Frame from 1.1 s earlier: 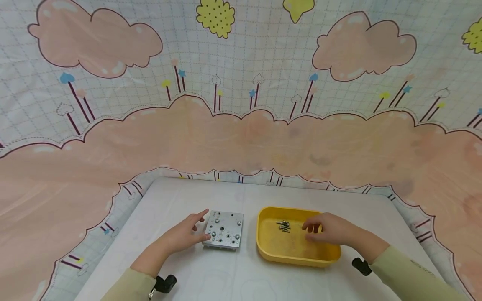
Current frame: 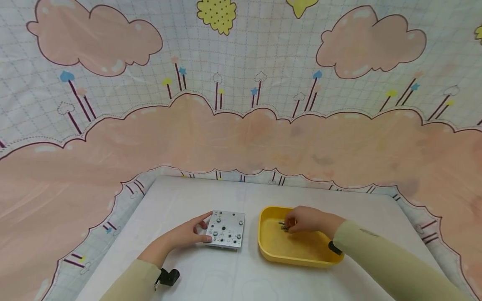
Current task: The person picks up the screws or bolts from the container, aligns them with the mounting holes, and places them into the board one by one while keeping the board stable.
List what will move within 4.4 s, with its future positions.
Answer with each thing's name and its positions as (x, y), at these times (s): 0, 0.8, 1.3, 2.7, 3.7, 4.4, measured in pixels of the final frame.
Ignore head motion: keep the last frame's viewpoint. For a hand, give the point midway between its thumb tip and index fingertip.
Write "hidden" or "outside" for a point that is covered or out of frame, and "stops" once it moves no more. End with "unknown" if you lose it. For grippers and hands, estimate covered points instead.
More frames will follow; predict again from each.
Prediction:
small metal screw: hidden hidden hidden (286, 222) (267, 208) (247, 206)
right hand: (282, 231) (281, 233) (281, 235) (282, 227) (262, 210) (242, 205)

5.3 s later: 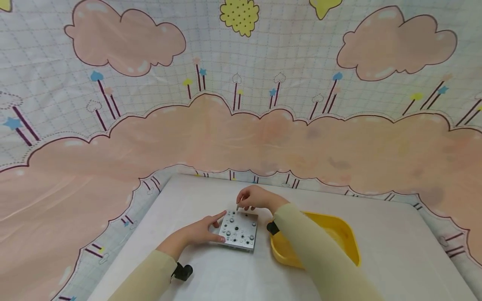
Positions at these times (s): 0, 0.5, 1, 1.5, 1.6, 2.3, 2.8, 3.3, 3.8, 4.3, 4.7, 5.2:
right hand: (233, 205) (229, 209) (229, 211) (229, 210) (229, 210) (236, 202) (263, 211) (293, 223) (292, 229) (290, 233) stops

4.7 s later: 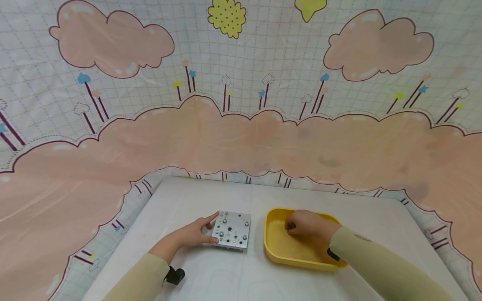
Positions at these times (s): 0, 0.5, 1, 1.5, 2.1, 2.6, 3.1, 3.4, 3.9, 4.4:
small metal screw: hidden hidden hidden (288, 220) (277, 214) (259, 210) (244, 210) (240, 212) stops
right hand: (282, 232) (281, 233) (283, 229) (283, 224) (272, 215) (254, 210) (240, 209) (236, 209) (234, 212) (234, 215)

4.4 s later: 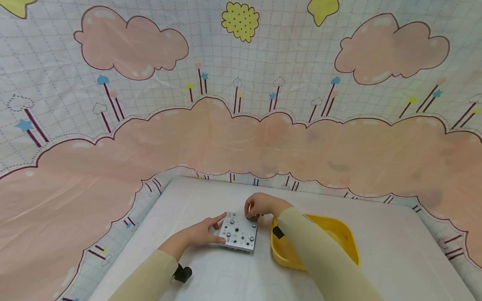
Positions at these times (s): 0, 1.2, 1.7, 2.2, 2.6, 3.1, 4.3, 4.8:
right hand: (242, 216) (260, 209) (283, 218) (293, 227) (295, 233) (294, 234) (294, 236) (295, 232)

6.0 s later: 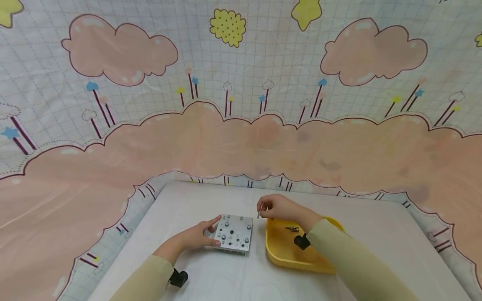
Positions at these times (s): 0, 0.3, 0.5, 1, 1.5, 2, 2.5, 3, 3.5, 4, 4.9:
small metal screw: (258, 216) (245, 216) (237, 217) (228, 214) stops
right hand: (253, 214) (241, 214) (232, 214) (224, 212) (220, 214) (221, 217) (220, 214) (230, 206) (252, 206) (279, 217) (292, 230)

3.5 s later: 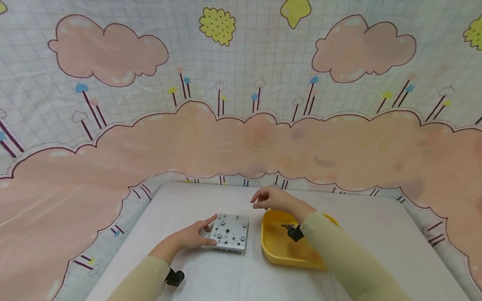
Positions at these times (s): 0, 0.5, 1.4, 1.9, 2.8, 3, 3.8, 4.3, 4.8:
small metal screw: hidden hidden hidden hidden (292, 230) (292, 230) (284, 224) (277, 219) (261, 219)
right hand: (247, 206) (274, 216) (287, 229) (287, 230) (289, 232) (288, 232) (280, 224) (272, 218) (256, 218)

